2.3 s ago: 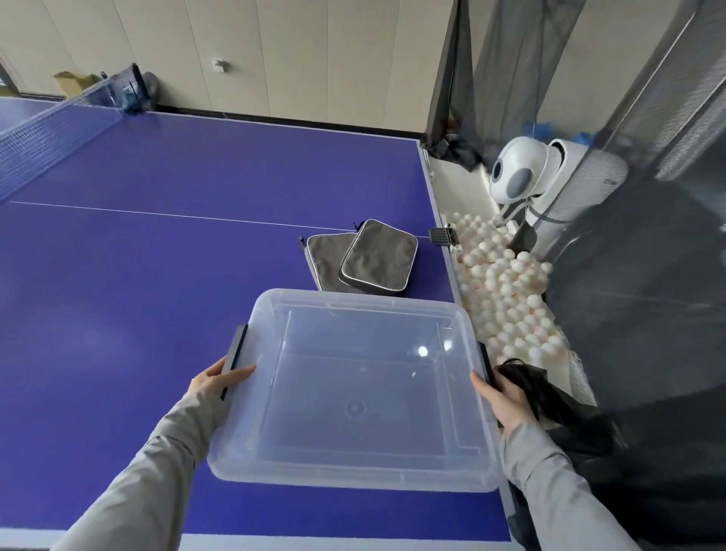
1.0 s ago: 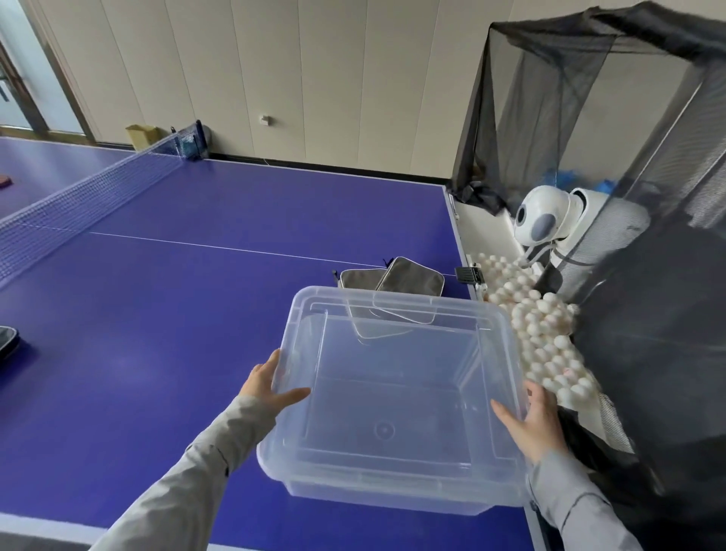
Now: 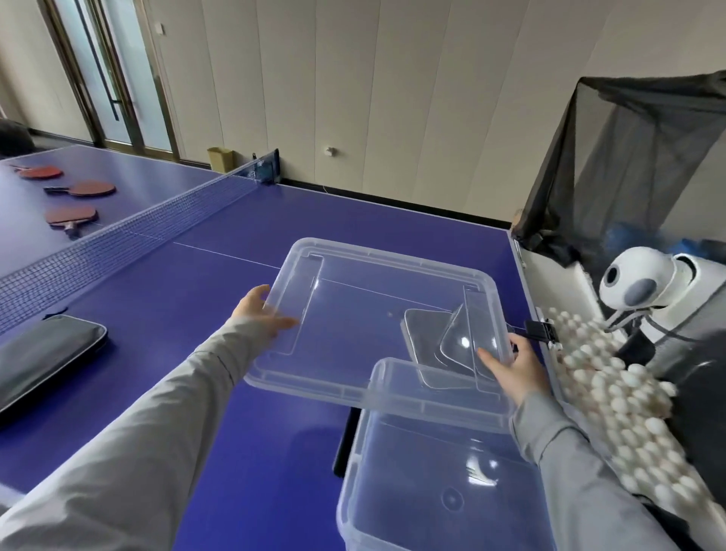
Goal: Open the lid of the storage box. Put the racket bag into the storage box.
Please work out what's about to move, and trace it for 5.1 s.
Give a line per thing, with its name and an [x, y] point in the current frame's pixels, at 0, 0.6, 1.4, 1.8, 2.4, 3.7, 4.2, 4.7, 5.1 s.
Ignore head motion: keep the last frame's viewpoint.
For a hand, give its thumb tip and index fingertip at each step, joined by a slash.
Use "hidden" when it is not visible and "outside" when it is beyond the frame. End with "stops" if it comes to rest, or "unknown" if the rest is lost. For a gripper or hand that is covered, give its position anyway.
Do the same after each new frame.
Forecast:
clear plastic box lid: [383, 326] [291, 279] [296, 313] stops
gray racket bag with white piping: [43, 361] [43, 361] [43, 361] [43, 361] [43, 361] [31, 374] [32, 367] [67, 309] [129, 312]
left hand: [296, 321]/[279, 290] [235, 276]/[226, 260] [252, 310]/[245, 300] [250, 311]/[241, 300] [211, 346]/[208, 324] [3, 358]/outside [10, 354]/[3, 353] [42, 310]/[63, 316] [112, 337]/[136, 335]
right hand: [476, 349]/[504, 337] [346, 299]/[376, 295] [339, 332]/[360, 332] [338, 335]/[363, 333] [297, 361]/[319, 348] [38, 371]/[80, 372] [39, 357]/[67, 362] [88, 306]/[129, 304] [140, 340]/[174, 343]

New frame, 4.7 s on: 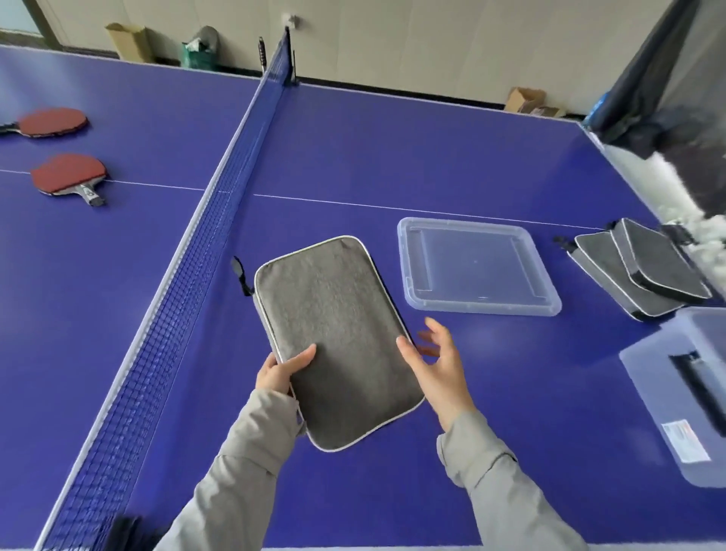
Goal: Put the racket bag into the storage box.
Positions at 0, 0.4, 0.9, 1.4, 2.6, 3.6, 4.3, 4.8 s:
gray racket bag with white piping: [338, 341] [535, 347] outside outside outside outside outside outside
left hand: [320, 353]/[307, 346] [504, 377]/[487, 359] outside outside outside/[696, 394] outside/[691, 375] outside outside
right hand: [398, 336]/[421, 316] [596, 381]/[610, 369] outside outside outside outside outside outside/[597, 531]

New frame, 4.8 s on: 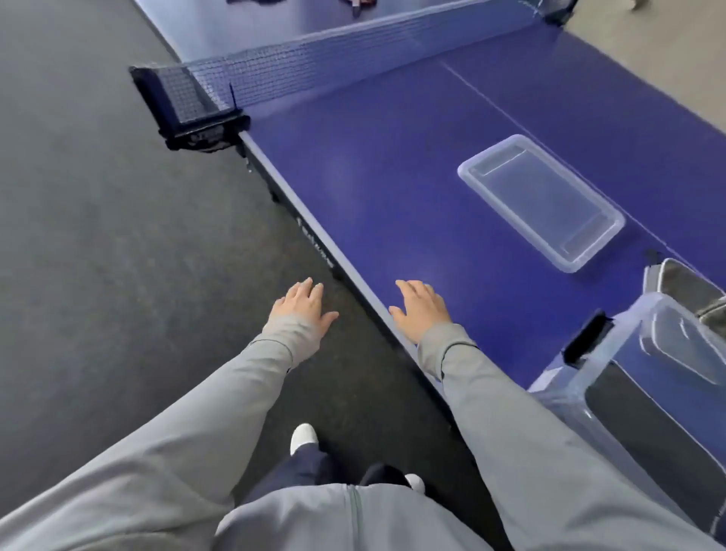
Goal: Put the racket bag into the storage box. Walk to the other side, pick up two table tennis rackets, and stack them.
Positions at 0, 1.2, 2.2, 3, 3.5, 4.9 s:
left hand: [335, 309]/[318, 280] [89, 278]/[69, 280] outside [57, 30]/[63, 32] outside outside
right hand: [392, 303]/[400, 278] [186, 243]/[192, 235] [54, 135]/[72, 134] [114, 58]/[136, 66] [157, 24]/[178, 33] [346, 7]/[361, 9]

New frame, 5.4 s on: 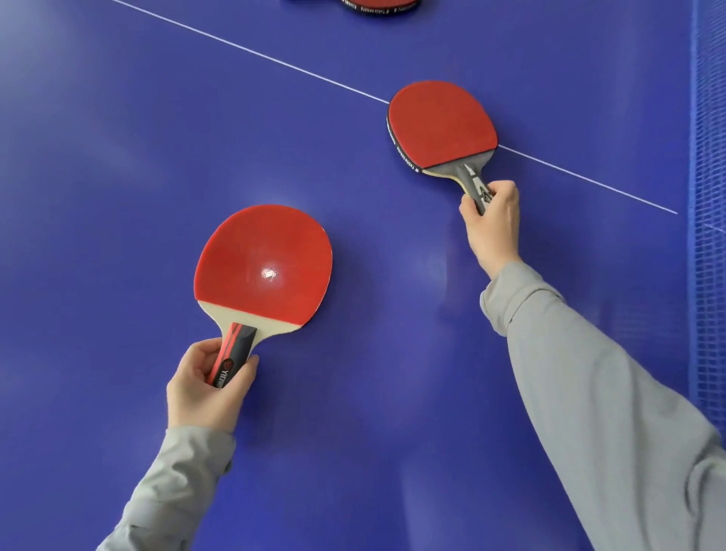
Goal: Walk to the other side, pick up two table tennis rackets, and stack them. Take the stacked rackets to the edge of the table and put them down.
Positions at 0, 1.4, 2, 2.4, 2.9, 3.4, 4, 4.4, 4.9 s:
red racket with red-and-black handle: [261, 277] [316, 462] [343, 468] [331, 490] hidden hidden hidden hidden hidden
red racket with gray handle: [446, 134] outside [355, 515] outside outside outside hidden hidden outside
left hand: [251, 356]/[235, 346] outside outside outside outside outside outside outside outside
right hand: [467, 197]/[484, 194] outside outside outside outside outside outside outside outside

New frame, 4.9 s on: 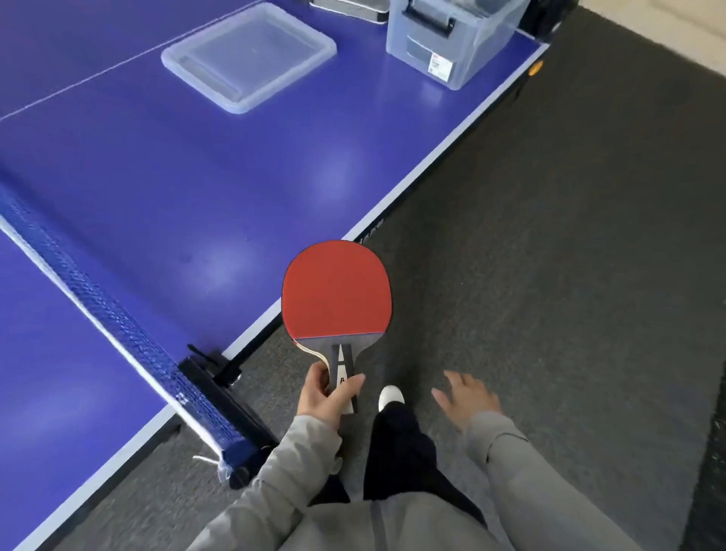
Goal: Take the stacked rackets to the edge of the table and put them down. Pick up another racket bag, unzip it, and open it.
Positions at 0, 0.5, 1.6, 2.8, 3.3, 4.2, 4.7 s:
red racket with gray handle: [337, 302] [271, 251] [158, 246] [158, 253] stops
left hand: [364, 379]/[346, 372] [322, 293]/[308, 300] [205, 268]/[198, 278] [269, 208]/[234, 195] [340, 142]/[314, 121] outside outside
right hand: [435, 387]/[446, 369] [402, 277]/[402, 258] [274, 220]/[263, 192] [299, 190]/[294, 161] [385, 134]/[387, 107] [497, 4]/outside outside

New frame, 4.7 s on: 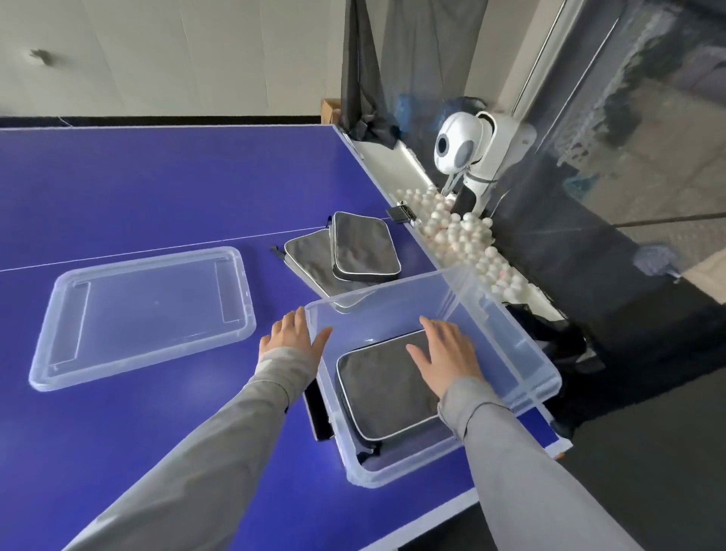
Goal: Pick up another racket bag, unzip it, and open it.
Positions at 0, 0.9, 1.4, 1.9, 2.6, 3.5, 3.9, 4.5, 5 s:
gray racket bag with white piping: [365, 245] [360, 251] [357, 237] [314, 230] [18, 533] outside outside outside outside
left hand: [327, 325]/[299, 304] [329, 299]/[310, 312] [329, 297]/[307, 312] [250, 300]/[260, 301] outside outside outside outside outside
right hand: [410, 342]/[424, 315] [381, 251]/[399, 259] [374, 238]/[387, 242] [347, 238]/[359, 231] outside/[80, 490] outside outside/[6, 372] outside outside

